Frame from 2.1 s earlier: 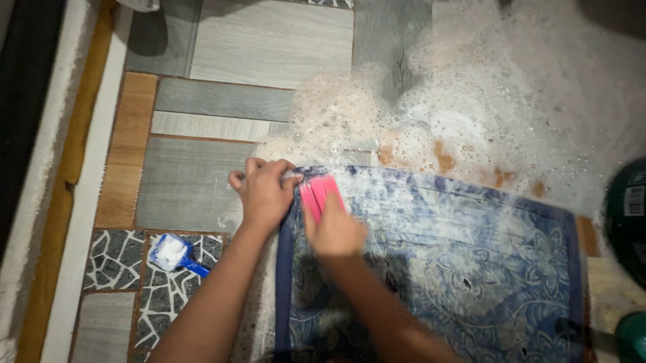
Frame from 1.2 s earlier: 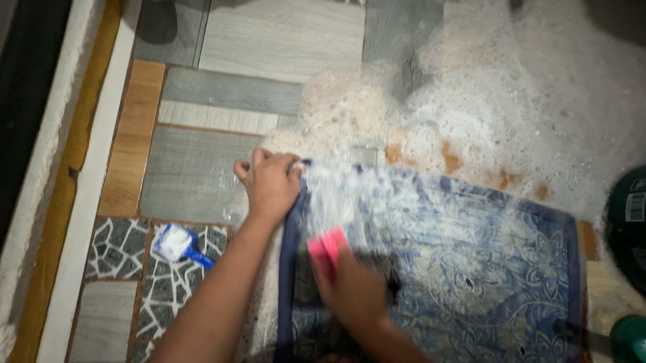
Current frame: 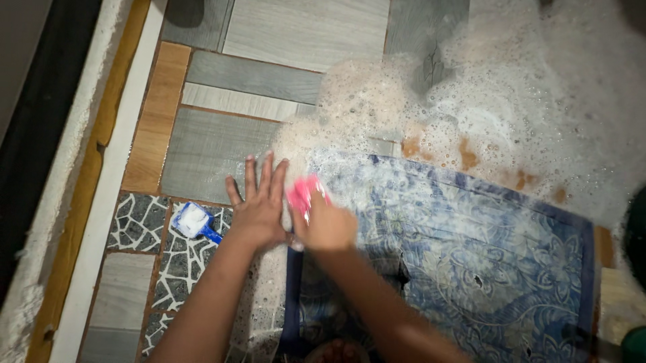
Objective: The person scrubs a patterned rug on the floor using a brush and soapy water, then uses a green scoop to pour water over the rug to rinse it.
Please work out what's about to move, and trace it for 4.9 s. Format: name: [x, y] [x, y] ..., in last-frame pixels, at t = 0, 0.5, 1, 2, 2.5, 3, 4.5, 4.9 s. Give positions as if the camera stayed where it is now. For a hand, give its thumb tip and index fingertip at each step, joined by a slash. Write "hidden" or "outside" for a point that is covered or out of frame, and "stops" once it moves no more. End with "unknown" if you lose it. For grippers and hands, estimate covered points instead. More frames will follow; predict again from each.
pink scrub brush: [308, 199] [315, 210] [326, 224] [349, 263] [334, 244] [303, 195] [332, 211] [353, 242]
left hand: [294, 249]/[282, 161] [297, 250]/[281, 157] [292, 250]/[289, 158] [294, 253]/[284, 161] [290, 249]/[282, 160] [291, 246]/[281, 157] [296, 251]/[297, 160] [290, 249]/[301, 162]
right hand: [293, 214]/[312, 201] [298, 218]/[317, 203] [311, 236]/[328, 217] [323, 262]/[339, 239] [310, 248]/[326, 230] [289, 209]/[306, 192] [312, 213]/[329, 197] [329, 241]/[343, 224]

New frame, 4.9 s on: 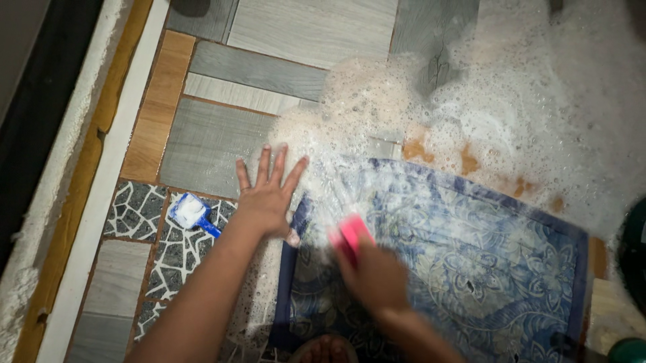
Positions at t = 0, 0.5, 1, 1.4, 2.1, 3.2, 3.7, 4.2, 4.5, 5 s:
pink scrub brush: [352, 238] [326, 167] [320, 148] [347, 198] [342, 163] [402, 228] [414, 220] [316, 190] [358, 206] [412, 214]
left hand: [289, 242]/[305, 156] [287, 238]/[305, 156] [289, 241]/[302, 159] [291, 245]/[313, 168] [293, 246]/[312, 175] [331, 215]/[325, 185] [294, 223]/[278, 211] [289, 219]/[269, 209] [284, 220]/[275, 213] [288, 224]/[274, 209]
right hand: [328, 236]/[343, 220] [311, 180]/[331, 171] [307, 164]/[327, 159] [327, 206]/[349, 191] [325, 167]/[341, 159] [381, 243]/[401, 230] [390, 236]/[404, 226] [310, 213]/[308, 190] [354, 226]/[359, 204] [398, 232]/[402, 210]

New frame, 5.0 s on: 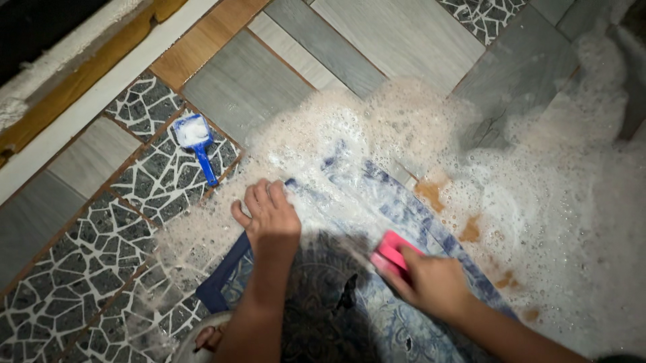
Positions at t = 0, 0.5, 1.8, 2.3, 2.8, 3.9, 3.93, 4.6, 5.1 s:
pink scrub brush: [397, 255] [380, 234] [394, 255] [369, 208] [326, 149] [331, 145] [322, 135] [319, 124] [343, 155]
left hand: [280, 201]/[275, 181] [283, 201]/[279, 179] [287, 202]/[281, 180] [289, 199]/[307, 178] [299, 200]/[307, 177] [354, 218]/[320, 186] [352, 218]/[318, 187] [354, 216]/[322, 182] [355, 220]/[319, 177]
right hand: [375, 264]/[389, 247] [359, 246]/[368, 227] [371, 260]/[381, 236] [353, 222]/[361, 194] [313, 166]/[332, 161] [315, 159]/[338, 150] [308, 148]/[332, 144] [309, 142]/[333, 136] [330, 168]/[353, 163]

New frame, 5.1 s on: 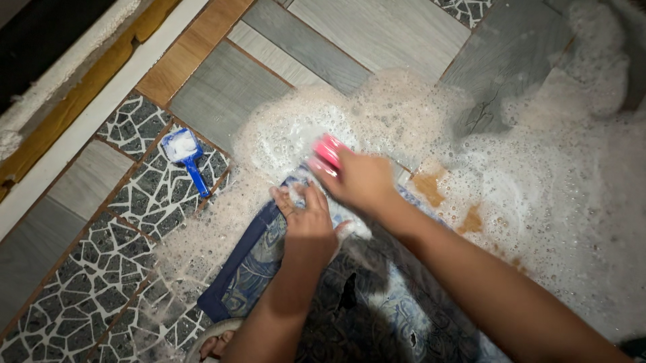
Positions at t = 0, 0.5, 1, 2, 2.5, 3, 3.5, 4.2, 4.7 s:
pink scrub brush: [328, 156] [390, 204] [403, 220] [306, 129] [344, 162] [361, 185] [364, 202] [347, 208] [354, 238]
left hand: [348, 219]/[308, 181] [358, 225]/[322, 181] [353, 221]/[318, 185] [350, 223]/[333, 196] [353, 229]/[337, 201] [346, 230]/[338, 206] [335, 246]/[320, 224] [299, 235]/[300, 232] [296, 243]/[285, 246]
right hand: [315, 171]/[341, 163] [372, 215]/[389, 200] [378, 228]/[387, 201] [300, 149]/[323, 138] [332, 179]/[354, 166] [348, 202]/[376, 197] [343, 213]/[366, 196] [326, 223]/[347, 202] [328, 248]/[335, 222]

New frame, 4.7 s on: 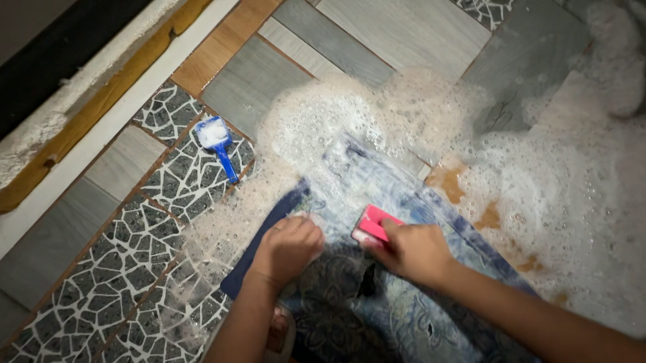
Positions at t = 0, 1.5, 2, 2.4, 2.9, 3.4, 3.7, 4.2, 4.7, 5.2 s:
pink scrub brush: [378, 228] [293, 182] [350, 216] [378, 239] [342, 214] [306, 181] [332, 209] [360, 221] [363, 223] [335, 178]
left hand: [319, 232]/[308, 234] [313, 252]/[309, 248] [316, 252]/[308, 247] [313, 251]/[315, 248] [308, 249]/[301, 246] [314, 260]/[301, 248] [319, 265]/[305, 249] [317, 262]/[302, 245] [311, 259]/[300, 246] [324, 236]/[310, 235]
right hand: [352, 237]/[358, 212] [284, 200]/[300, 180] [333, 233]/[336, 205] [354, 250]/[366, 227] [319, 226]/[332, 203] [295, 201]/[315, 187] [318, 225]/[326, 204] [341, 234]/[358, 222] [341, 236]/[356, 217] [321, 196]/[336, 176]

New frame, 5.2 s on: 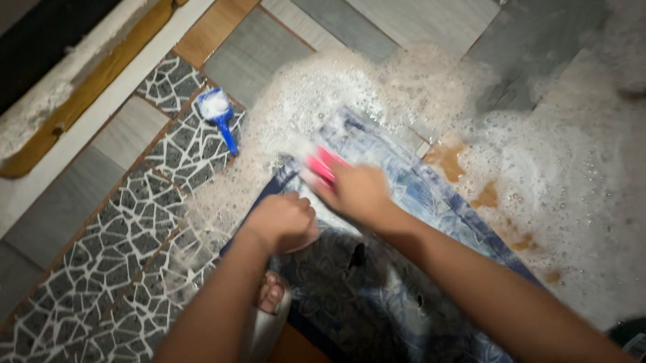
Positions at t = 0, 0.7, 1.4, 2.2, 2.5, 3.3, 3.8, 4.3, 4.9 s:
pink scrub brush: [326, 167] [367, 185] [409, 198] [417, 184] [446, 206] [480, 240] [490, 285] [445, 269] [447, 278]
left hand: [314, 225]/[300, 223] [315, 210]/[316, 198] [308, 210]/[349, 178] [338, 208]/[380, 184] [348, 212]/[400, 196] [346, 218]/[406, 200] [340, 223]/[405, 192] [345, 226]/[401, 187] [346, 232]/[400, 187]
right hand: [312, 185]/[328, 166] [345, 193]/[362, 179] [385, 203]/[396, 183] [401, 195]/[418, 187] [425, 218]/[438, 208] [460, 254]/[485, 258] [480, 305]/[476, 284] [430, 284]/[436, 253] [430, 295]/[430, 266]

